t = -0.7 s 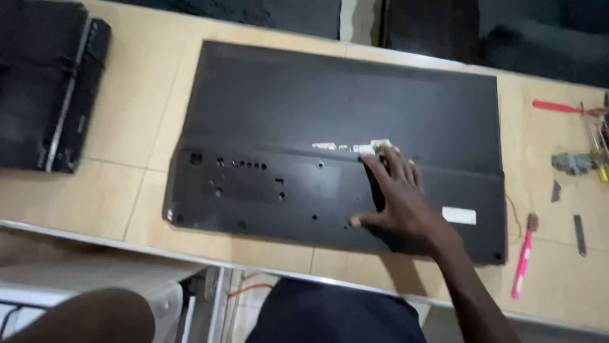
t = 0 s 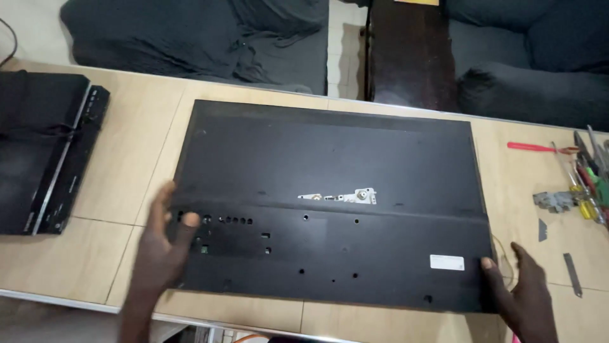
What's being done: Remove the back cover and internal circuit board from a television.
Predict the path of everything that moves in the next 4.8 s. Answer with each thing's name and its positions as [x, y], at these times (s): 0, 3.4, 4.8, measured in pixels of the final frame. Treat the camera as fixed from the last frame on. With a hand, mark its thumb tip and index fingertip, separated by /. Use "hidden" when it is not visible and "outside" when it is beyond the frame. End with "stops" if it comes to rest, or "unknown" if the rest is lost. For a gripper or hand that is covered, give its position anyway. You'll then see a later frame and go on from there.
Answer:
black plastic TV back cover: [331, 255] [80, 180] [80, 180]
green circuit board on metal plate: [347, 197] [347, 197] [307, 199]
right hand: [484, 260]/[512, 239] [410, 296]/[411, 283] [391, 206]/[397, 207]

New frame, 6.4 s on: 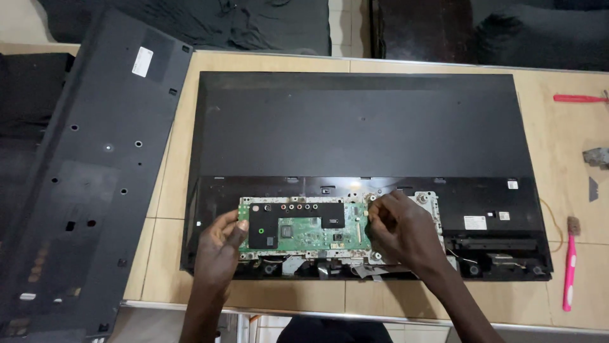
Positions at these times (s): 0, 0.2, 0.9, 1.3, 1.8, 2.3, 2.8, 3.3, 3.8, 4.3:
green circuit board on metal plate: [338, 229] [339, 227] [340, 229] [339, 229] [338, 230] [326, 235] [336, 215] stops
grey metal bracket: [596, 157] [596, 157] [596, 157] [596, 157] [596, 157] [596, 157] [596, 157] [596, 157] outside outside
left hand: [246, 222]/[247, 212] [246, 221]/[244, 211] [246, 223]/[246, 212] [245, 222]/[245, 213] [245, 222]/[244, 214] [239, 227]/[238, 217] [210, 210]/[196, 197] outside outside outside
right hand: [376, 219]/[373, 219] [376, 220]/[374, 219] [373, 221]/[372, 218] [379, 217]/[376, 210] [372, 217]/[369, 218] [389, 217]/[389, 210] outside outside outside outside

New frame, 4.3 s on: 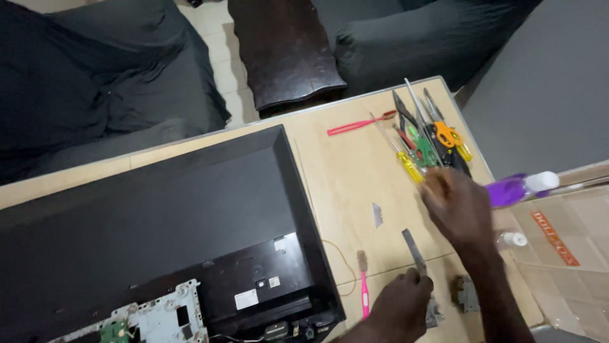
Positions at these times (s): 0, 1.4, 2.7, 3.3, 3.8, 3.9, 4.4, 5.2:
red toothbrush: [362, 124] [306, 152] [311, 161] stops
small yellow screwdriver: [403, 159] [351, 179] [307, 172] [333, 180] stops
red and orange screwdriver: [411, 154] [372, 218] [349, 189] [355, 188] stops
green-handled scissors: [422, 146] [422, 146] [422, 146] [422, 146] [403, 173] [404, 174] [377, 183] [362, 153]
left hand: [421, 307]/[425, 291] [320, 180]/[308, 166] [342, 197]/[326, 183] [348, 196]/[326, 179] [375, 178]/[377, 163] [375, 165]/[377, 155] [335, 190]/[335, 178] [315, 165]/[309, 162]
right hand: [424, 187]/[433, 177] [353, 166]/[361, 170] [347, 201]/[349, 182] [376, 198]/[374, 180] [395, 187]/[403, 169] [397, 190]/[406, 173] [374, 206]/[379, 198] [361, 168]/[365, 162]

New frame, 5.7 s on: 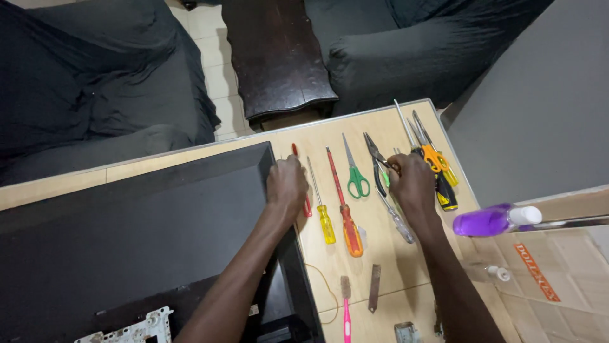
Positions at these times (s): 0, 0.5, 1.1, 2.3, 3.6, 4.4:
clear-handled tester screwdriver: [396, 218] [396, 218] [391, 231] [383, 240] stops
thin metal rod: [405, 175] [405, 175] [405, 175] [421, 188] [436, 245] [364, 340]
thin metal rod: [401, 175] [401, 175] [401, 175] [415, 188] [431, 240] [367, 336]
left hand: [301, 176]/[295, 173] [308, 184]/[301, 193] [316, 221]/[310, 227] [366, 210]/[361, 197] [387, 236]/[402, 214] [382, 295]/[373, 298]
right hand: [387, 173]/[387, 164] [393, 192]/[391, 179] [390, 245]/[393, 228] [423, 222]/[417, 223] [450, 256]/[464, 262] [401, 325]/[396, 314]

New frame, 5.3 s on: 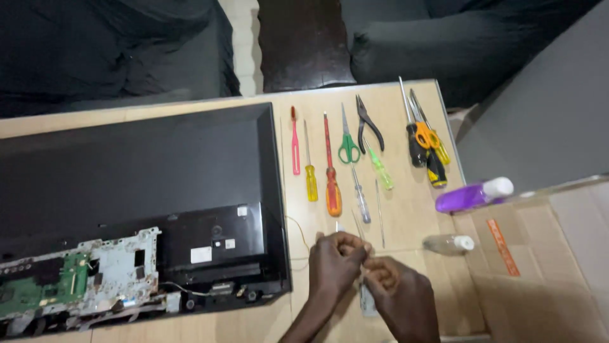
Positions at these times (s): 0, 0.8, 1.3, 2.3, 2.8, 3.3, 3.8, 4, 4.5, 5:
red and orange screwdriver: [330, 170] [330, 170] [330, 170] [330, 170] [331, 164] [304, 180] [265, 180] [263, 185] [265, 188] [277, 189]
thin metal rod: [360, 232] [350, 236] [348, 236] [343, 228] stops
black-handled screwdriver: [411, 127] [411, 127] [411, 127] [411, 127] [411, 127] [408, 130] [394, 145] [351, 165] [322, 181] [321, 173]
left hand: [366, 248]/[362, 254] [324, 282]/[338, 250] [331, 268]/[331, 238] [338, 229]/[329, 189] [306, 181]/[303, 163] [312, 178]/[319, 189] [272, 181]/[282, 186] [270, 188]/[280, 188] [272, 194]/[280, 190] [282, 197]/[289, 195]
right hand: [367, 285]/[363, 272] [352, 256]/[357, 259] [353, 255]/[358, 259] [370, 191]/[367, 178] [323, 186]/[339, 187] [401, 164]/[419, 154] [387, 173]/[404, 172] [351, 198]/[362, 188] [323, 220]/[335, 205] [318, 210]/[333, 196]

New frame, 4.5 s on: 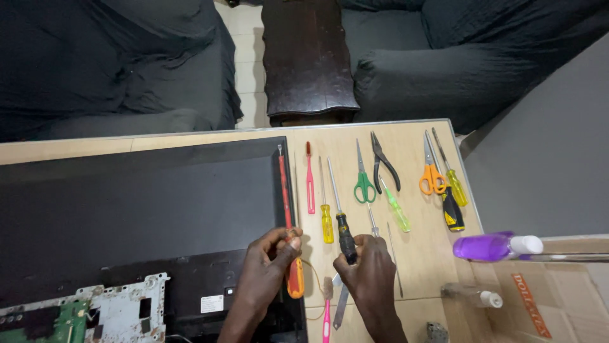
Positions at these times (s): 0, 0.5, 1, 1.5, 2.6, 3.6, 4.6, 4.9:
small yellow screwdriver: [324, 204] [324, 204] [324, 194] [363, 176] [348, 164] stops
red and orange screwdriver: [289, 229] [301, 229] [289, 228] [285, 224] [368, 190] [416, 178] stops
black-handled screwdriver: [342, 217] [340, 208] stops
orange-handled scissors: [430, 171] [430, 171] [430, 171] [430, 171] [430, 171] [430, 171] [459, 154] [389, 185]
black and yellow screwdriver: [452, 211] [452, 211] [452, 211] [452, 211] [452, 211] [452, 211] [458, 226] [375, 261]
yellow flathead screwdriver: [457, 187] [457, 187] [457, 187] [457, 187] [457, 187] [457, 187] [457, 184] [366, 192]
left hand: [299, 239]/[306, 232] [309, 242]/[316, 239] [299, 242]/[304, 238] [295, 240]/[301, 237] [381, 199]/[373, 204] [345, 200]/[344, 191] [361, 209]/[364, 205] [382, 206]/[389, 190]
right hand: [344, 259]/[355, 243] [338, 249]/[353, 233] [312, 230]/[321, 213] [359, 191]/[370, 177] [368, 234]/[367, 212] [450, 169]/[465, 164] [446, 165]/[471, 157] [383, 195]/[372, 190]

